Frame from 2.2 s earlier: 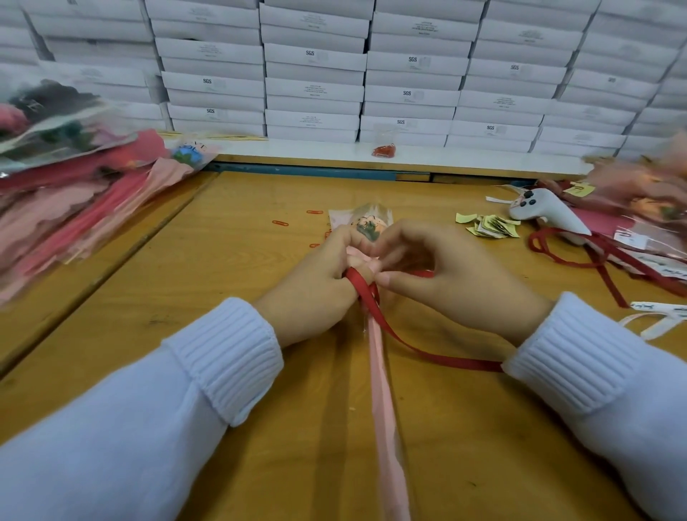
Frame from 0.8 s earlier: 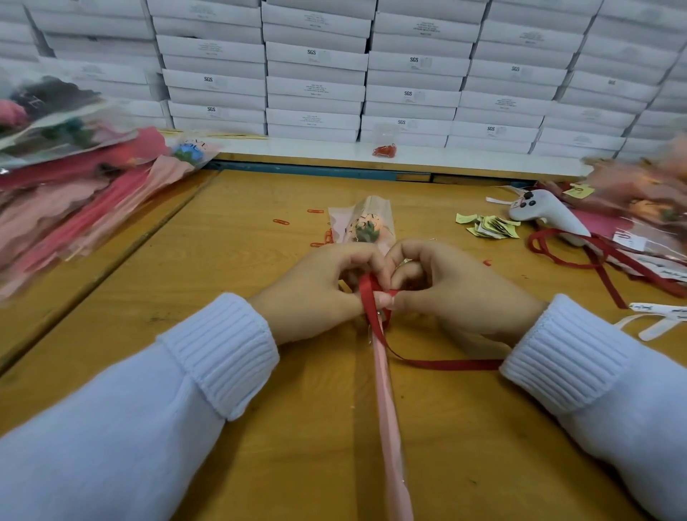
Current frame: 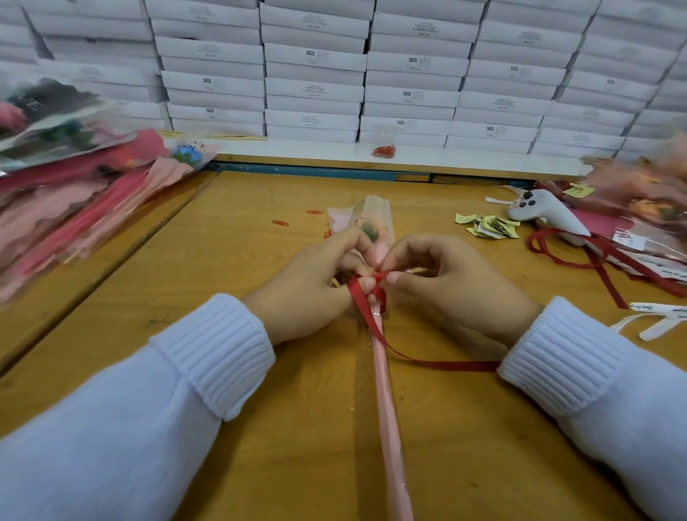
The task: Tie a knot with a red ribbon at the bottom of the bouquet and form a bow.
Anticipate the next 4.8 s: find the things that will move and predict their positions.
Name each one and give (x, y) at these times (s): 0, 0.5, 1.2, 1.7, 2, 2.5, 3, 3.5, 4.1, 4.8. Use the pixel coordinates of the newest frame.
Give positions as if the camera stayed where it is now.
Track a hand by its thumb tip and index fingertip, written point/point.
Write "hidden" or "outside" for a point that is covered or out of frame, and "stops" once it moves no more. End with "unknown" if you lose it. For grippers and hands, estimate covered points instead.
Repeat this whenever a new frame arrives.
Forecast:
single-flower bouquet in pink and clear wrapping: (377, 318) (376, 316) (381, 309) (367, 304) (368, 300) (372, 301) (374, 303) (367, 303) (368, 304) (384, 309)
red ribbon: (369, 294) (364, 295) (376, 290) (368, 283) (370, 280) (371, 282) (374, 284) (369, 283) (370, 285) (379, 297)
left hand: (375, 282)/(380, 271) (377, 288)/(388, 278) (376, 274)/(374, 267) (373, 269)/(372, 262) (371, 261)/(372, 255) (371, 265)/(375, 256) (375, 275)/(380, 268) (371, 269)/(373, 262) (369, 267)/(368, 263) (338, 282)/(354, 275)
right hand: (382, 278)/(379, 276) (375, 295)/(368, 285) (387, 290)/(375, 293) (363, 292)/(371, 293) (387, 277)/(387, 283) (370, 276)/(376, 283) (394, 261)/(401, 265) (467, 235)/(486, 259) (379, 281)/(384, 285) (401, 292)/(408, 303)

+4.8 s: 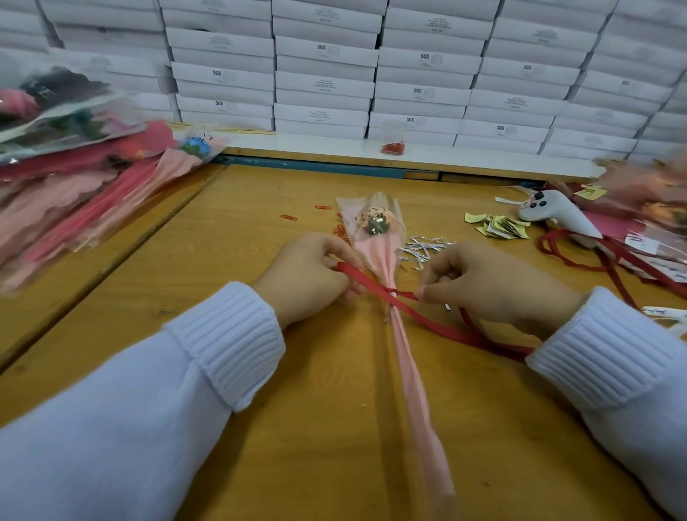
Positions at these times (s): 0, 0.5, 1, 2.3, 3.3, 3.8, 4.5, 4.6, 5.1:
single-flower bouquet in pink and clear wrapping: (394, 306) (395, 308) (406, 306) (393, 305) (367, 307) (378, 311) (373, 308) (375, 309) (383, 316)
red ribbon: (389, 294) (391, 298) (401, 299) (390, 297) (372, 300) (381, 297) (382, 294) (388, 294) (399, 299)
left hand: (348, 278)/(364, 271) (386, 274)/(380, 280) (395, 289)/(397, 295) (383, 258)/(398, 284) (367, 263)/(387, 254) (382, 277)/(379, 261) (382, 273)/(398, 288) (387, 279)/(398, 297) (406, 296)/(397, 313)
right hand: (412, 290)/(418, 300) (386, 274)/(397, 301) (399, 291)/(389, 300) (400, 305)/(401, 315) (408, 292)/(392, 293) (394, 282)/(379, 270) (402, 273)/(386, 255) (396, 260)/(388, 254) (403, 256)/(398, 250)

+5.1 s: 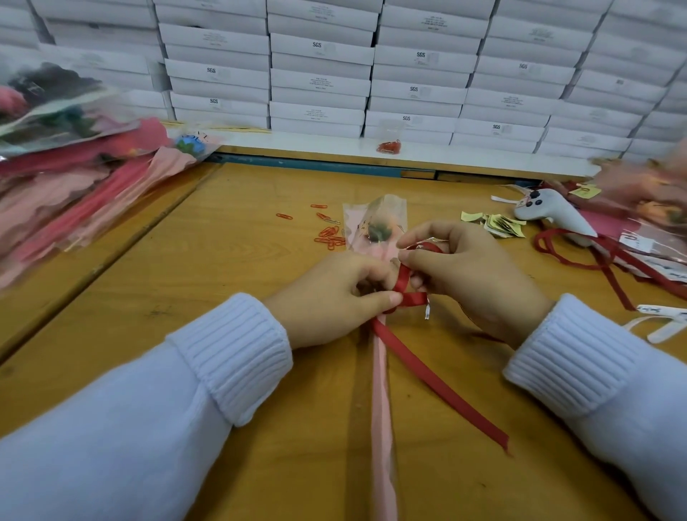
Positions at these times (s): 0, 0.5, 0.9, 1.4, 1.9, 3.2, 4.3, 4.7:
single-flower bouquet in pink and clear wrapping: (379, 316) (377, 317) (380, 307) (378, 303) (367, 302) (376, 304) stops
red ribbon: (395, 299) (400, 299) (387, 287) (382, 284) (371, 278) (379, 286) stops
left hand: (402, 295)/(393, 312) (401, 300)/(428, 284) (397, 276)/(404, 280) (391, 268)/(393, 278) (378, 258)/(384, 273) (386, 271)/(395, 282) (375, 286)/(383, 286) (372, 285)/(377, 284)
right hand: (399, 255)/(394, 249) (397, 280)/(386, 276) (406, 272)/(384, 239) (387, 285)/(386, 263) (385, 283)/(386, 298) (378, 286)/(374, 265) (380, 279)/(377, 277) (389, 278)/(381, 275)

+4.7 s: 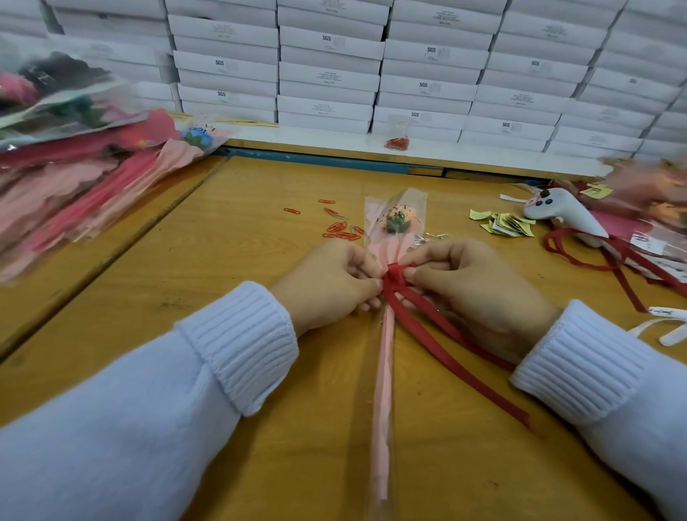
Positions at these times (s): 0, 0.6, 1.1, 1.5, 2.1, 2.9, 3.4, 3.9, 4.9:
single-flower bouquet in pink and clear wrapping: (389, 301) (378, 298) (380, 299) (381, 299) (375, 296) (379, 301) (391, 304) stops
red ribbon: (394, 280) (389, 282) (384, 283) (388, 282) (390, 284) (390, 289) (390, 296) stops
left hand: (382, 281)/(387, 280) (363, 264)/(369, 270) (326, 261)/(331, 268) (376, 252)/(384, 230) (389, 271)/(393, 277) (393, 275)/(395, 281) (369, 288)/(396, 278) (381, 280)/(379, 296) (393, 282)/(382, 272)
right hand: (399, 274)/(391, 271) (410, 282)/(401, 277) (431, 280)/(427, 287) (420, 275)/(412, 263) (394, 295)/(401, 242) (408, 265)/(405, 244) (397, 294)/(396, 291) (406, 289)/(405, 298) (382, 285)/(393, 295)

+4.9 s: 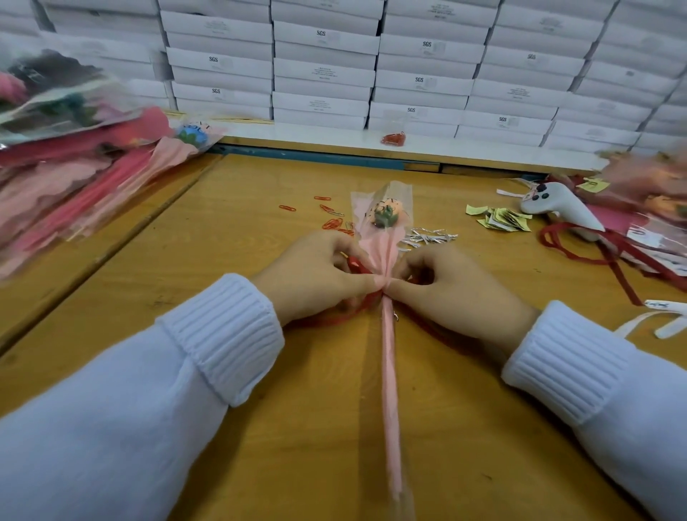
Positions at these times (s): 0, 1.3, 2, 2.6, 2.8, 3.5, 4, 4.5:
single-flower bouquet in pink and clear wrapping: (386, 301) (392, 302) (459, 266) (431, 272) (433, 270) (442, 264) (439, 271) (436, 270)
red ribbon: (384, 291) (393, 293) (453, 248) (426, 252) (429, 252) (442, 246) (439, 256) (430, 259)
silver twist tie: (395, 314) (395, 314) (407, 298) (423, 296) (428, 295) (425, 306) (429, 308) (432, 309)
left hand: (388, 278)/(377, 268) (407, 297)/(382, 231) (394, 290)/(399, 290) (434, 288)/(443, 282) (418, 289)/(438, 279) (416, 296)/(437, 288) (427, 304)/(437, 308) (405, 263)/(418, 266)
right hand: (377, 281)/(389, 291) (380, 273)/(389, 287) (445, 239)/(441, 242) (421, 241)/(417, 243) (423, 239)/(419, 242) (431, 237)/(429, 234) (428, 245)/(422, 235) (430, 248)/(431, 242)

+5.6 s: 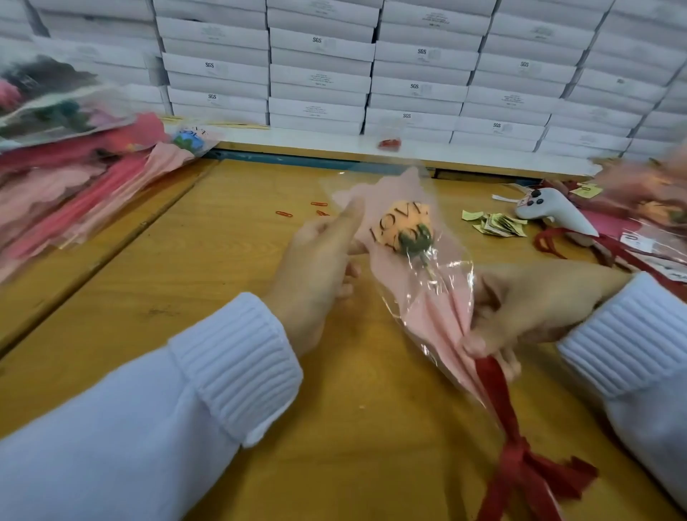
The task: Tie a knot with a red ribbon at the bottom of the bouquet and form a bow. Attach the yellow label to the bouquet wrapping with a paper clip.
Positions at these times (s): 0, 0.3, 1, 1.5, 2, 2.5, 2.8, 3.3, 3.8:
single-flower bouquet in pink and clear wrapping: (472, 371) (481, 391) (508, 396) (514, 422) (537, 416) (530, 410) (528, 411) (526, 409) (521, 406)
red ribbon: (515, 451) (548, 487) (589, 470) (616, 506) hidden hidden hidden hidden hidden
yellow label: hidden hidden hidden hidden hidden hidden hidden (502, 225) (487, 177)
left hand: (366, 203)/(366, 226) (375, 252)/(363, 267) (380, 265)/(370, 225) (390, 273)/(395, 256) (395, 278)/(399, 275) (388, 285)/(393, 282) (387, 284)/(393, 281) (385, 283)/(393, 281) (385, 278)/(398, 279)
right hand: (454, 349)/(464, 342) (424, 266)/(434, 287) (459, 299)/(454, 292) (489, 342)/(486, 335) (511, 338)/(507, 328) (496, 229)/(511, 235) (505, 226)/(513, 235) (502, 226)/(506, 222) (505, 158)/(500, 172)

